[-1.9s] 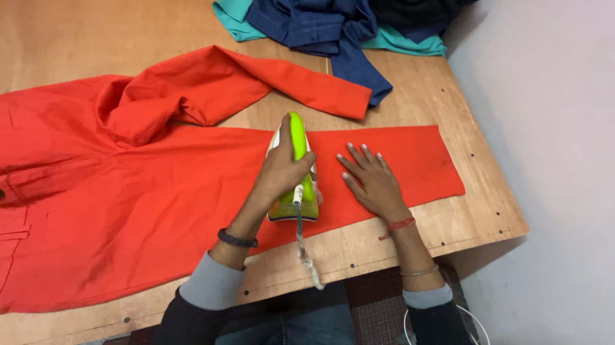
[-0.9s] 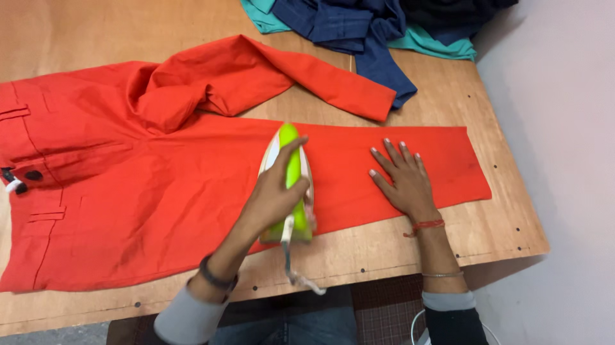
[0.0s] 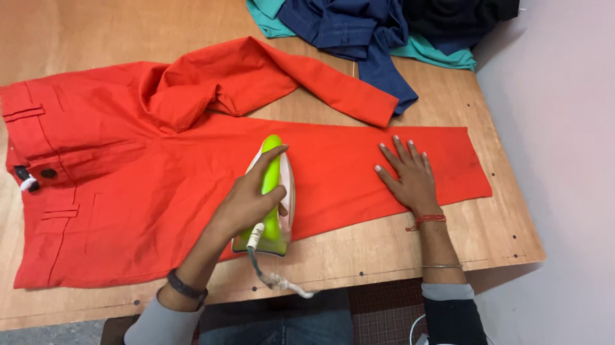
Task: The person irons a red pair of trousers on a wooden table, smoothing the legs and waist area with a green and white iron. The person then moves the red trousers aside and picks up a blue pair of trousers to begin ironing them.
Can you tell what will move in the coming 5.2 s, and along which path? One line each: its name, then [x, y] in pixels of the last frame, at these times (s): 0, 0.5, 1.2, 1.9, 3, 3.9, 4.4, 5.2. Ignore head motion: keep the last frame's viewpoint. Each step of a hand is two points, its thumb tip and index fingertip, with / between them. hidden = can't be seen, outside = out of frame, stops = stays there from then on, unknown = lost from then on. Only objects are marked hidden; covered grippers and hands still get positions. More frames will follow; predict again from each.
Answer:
green and white iron: [267, 198] [292, 198] [360, 168] [310, 184] [249, 183] [267, 163] [253, 161] [242, 185]
red trousers: [178, 161] [178, 161] [178, 161] [178, 161] [181, 161] [195, 166] [200, 172] [200, 172]
left hand: [280, 192]/[284, 148] [309, 195]/[317, 153] [394, 158]/[390, 120] [332, 175]/[336, 137] [259, 169]/[260, 135] [279, 147]/[274, 111] [263, 140]/[257, 106] [253, 167]/[243, 129]
right hand: [377, 170]/[382, 144] [375, 170]/[382, 144] [392, 162]/[393, 142] [390, 162]/[387, 147] [378, 167]/[384, 143] [341, 160]/[342, 136] [340, 163]/[342, 140] [341, 166]/[342, 141]

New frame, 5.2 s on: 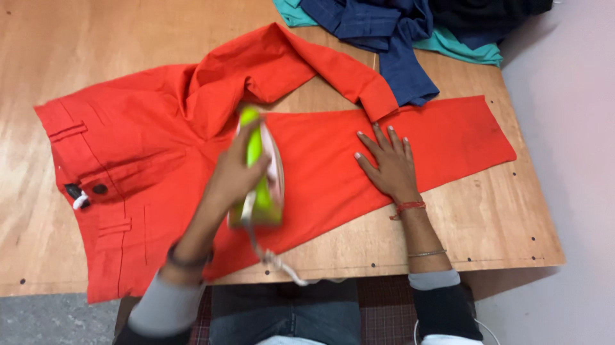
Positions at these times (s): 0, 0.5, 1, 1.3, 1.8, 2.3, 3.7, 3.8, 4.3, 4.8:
green and white iron: [257, 171] [272, 148] [316, 153] [324, 187] [333, 167] [292, 152] [294, 192] [300, 191] [367, 175] [396, 168]
left hand: [269, 154]/[261, 114] [284, 132]/[282, 94] [338, 135]/[335, 96] [345, 181]/[350, 136] [359, 158]/[351, 115] [307, 137]/[299, 93] [256, 181]/[250, 156] [261, 184]/[250, 157] [262, 186]/[245, 158] [262, 188]/[245, 160]
right hand: [356, 157]/[360, 132] [357, 154]/[361, 131] [359, 155]/[363, 130] [359, 154]/[365, 130] [363, 152]/[364, 131] [362, 153]/[364, 133] [305, 203]/[291, 186] [312, 199]/[300, 187] [371, 171]/[372, 166] [399, 168]/[401, 140]

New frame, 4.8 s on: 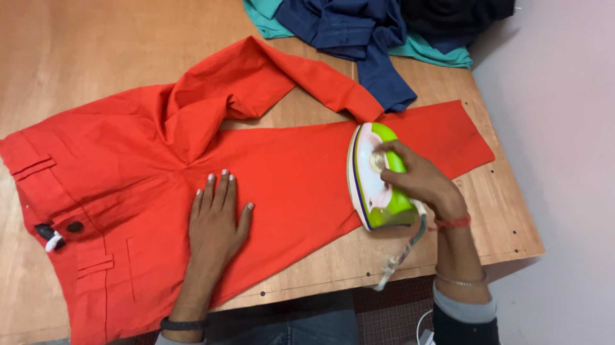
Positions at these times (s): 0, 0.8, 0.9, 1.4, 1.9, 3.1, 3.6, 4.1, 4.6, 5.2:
green and white iron: [380, 177] [458, 185] [452, 187] [337, 193] [344, 180] [344, 171] [304, 179] [289, 183] [318, 150] [306, 142]
red trousers: [195, 178] [252, 163] [250, 161] [244, 166] [244, 166] [246, 165] [247, 160] [247, 160] [245, 161] [238, 164]
left hand: [249, 207]/[230, 179] [395, 145]/[394, 128] [389, 128]/[391, 119] [228, 239]/[228, 220] [222, 253]/[208, 226] [188, 218]/[169, 206] [171, 212]/[172, 203] [162, 221]/[157, 196] [157, 232]/[146, 202] [178, 225]/[166, 204]
right hand: [382, 177]/[382, 149] [471, 214]/[468, 175] [473, 223]/[465, 182] [367, 194]/[333, 184] [327, 170]/[337, 172] [325, 160]/[333, 163] [284, 165]/[293, 171] [266, 172]/[277, 177] [295, 121]/[305, 131] [279, 110]/[290, 119]

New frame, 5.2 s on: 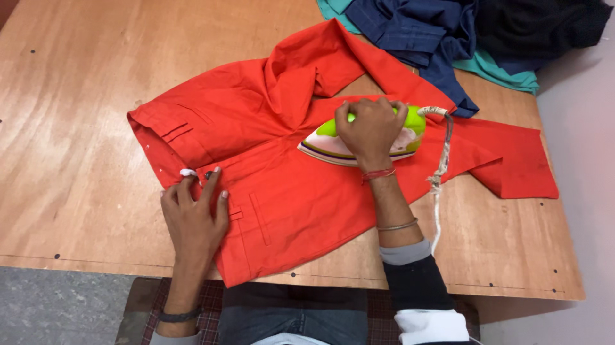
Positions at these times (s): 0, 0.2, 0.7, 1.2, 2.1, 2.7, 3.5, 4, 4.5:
green and white iron: [363, 137] [331, 152] [341, 147] [353, 165] [375, 176] [362, 158] [353, 153] [340, 156] [338, 168]
left hand: [224, 193]/[218, 170] [223, 193]/[217, 171] [220, 193]/[216, 171] [218, 194]/[214, 171] [219, 194]/[211, 173] [275, 195]/[258, 166] stops
right hand: [344, 100]/[351, 112] [308, 131]/[316, 138] [317, 127]/[325, 134] [331, 154]/[338, 155] [350, 166]/[365, 168] [348, 128]/[350, 104] [342, 116]/[351, 94] [327, 121]/[333, 97] [324, 133]/[330, 110]

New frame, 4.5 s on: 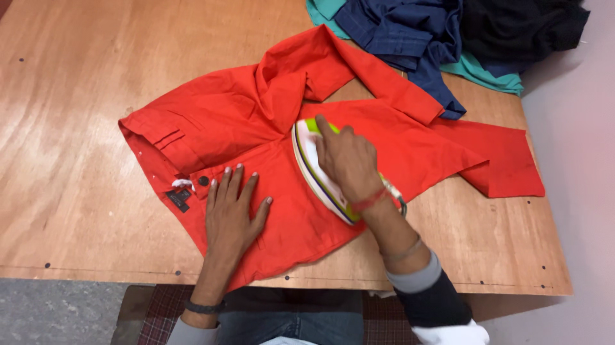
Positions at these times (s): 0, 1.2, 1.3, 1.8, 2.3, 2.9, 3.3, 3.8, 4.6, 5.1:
green and white iron: [331, 171] [360, 158] [361, 165] [378, 159] [385, 153] [348, 188] [320, 179] [296, 188] [273, 193] [274, 220]
red trousers: [284, 151] [284, 151] [284, 151] [284, 151] [284, 151] [284, 151] [279, 142] [275, 142] [272, 144] [279, 153]
left hand: [268, 201]/[252, 174] [268, 201]/[252, 175] [268, 200]/[252, 175] [267, 201]/[253, 175] [268, 201]/[254, 175] [242, 197]/[236, 179] [203, 194]/[201, 178] [194, 193]/[196, 178] stops
right hand: [316, 137]/[321, 114] [352, 123]/[360, 102] [353, 131]/[360, 109] [373, 125]/[382, 105] [382, 122]/[389, 101] [329, 179]/[321, 155] [299, 167]/[288, 145] [272, 182]/[262, 159] [245, 191]/[239, 167] [245, 237]/[242, 212]

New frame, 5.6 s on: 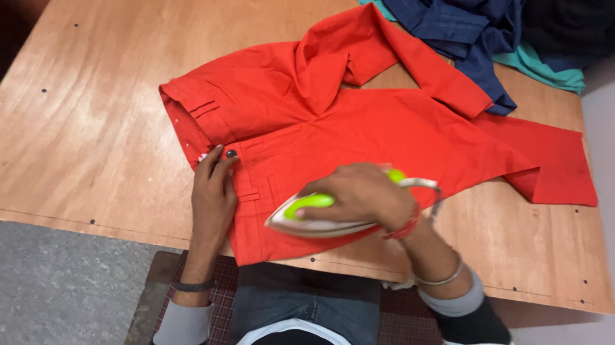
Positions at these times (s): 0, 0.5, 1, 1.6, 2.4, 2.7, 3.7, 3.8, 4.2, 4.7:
green and white iron: [332, 208] [362, 200] [303, 220] [375, 161] [402, 154] [405, 155] [420, 157] [414, 169] [488, 201] outside
red trousers: [320, 134] [323, 132] [320, 134] [323, 131] [323, 131] [323, 131] [323, 131] [323, 131] [311, 146] [294, 148]
left hand: [228, 173]/[233, 159] [233, 174]/[236, 160] [229, 175]/[234, 161] [308, 180]/[282, 149] [310, 183]/[284, 152] [308, 184]/[284, 152] [308, 186]/[285, 153] [306, 188]/[284, 155] [282, 200]/[266, 163] [260, 195]/[248, 162]
right hand: [299, 218]/[306, 198] [337, 208]/[342, 191] [266, 236]/[277, 212] [356, 121]/[382, 132] [392, 109]/[416, 128] [397, 111]/[420, 131] [408, 117]/[429, 130] [398, 135]/[420, 147] [516, 187]/[498, 194] outside

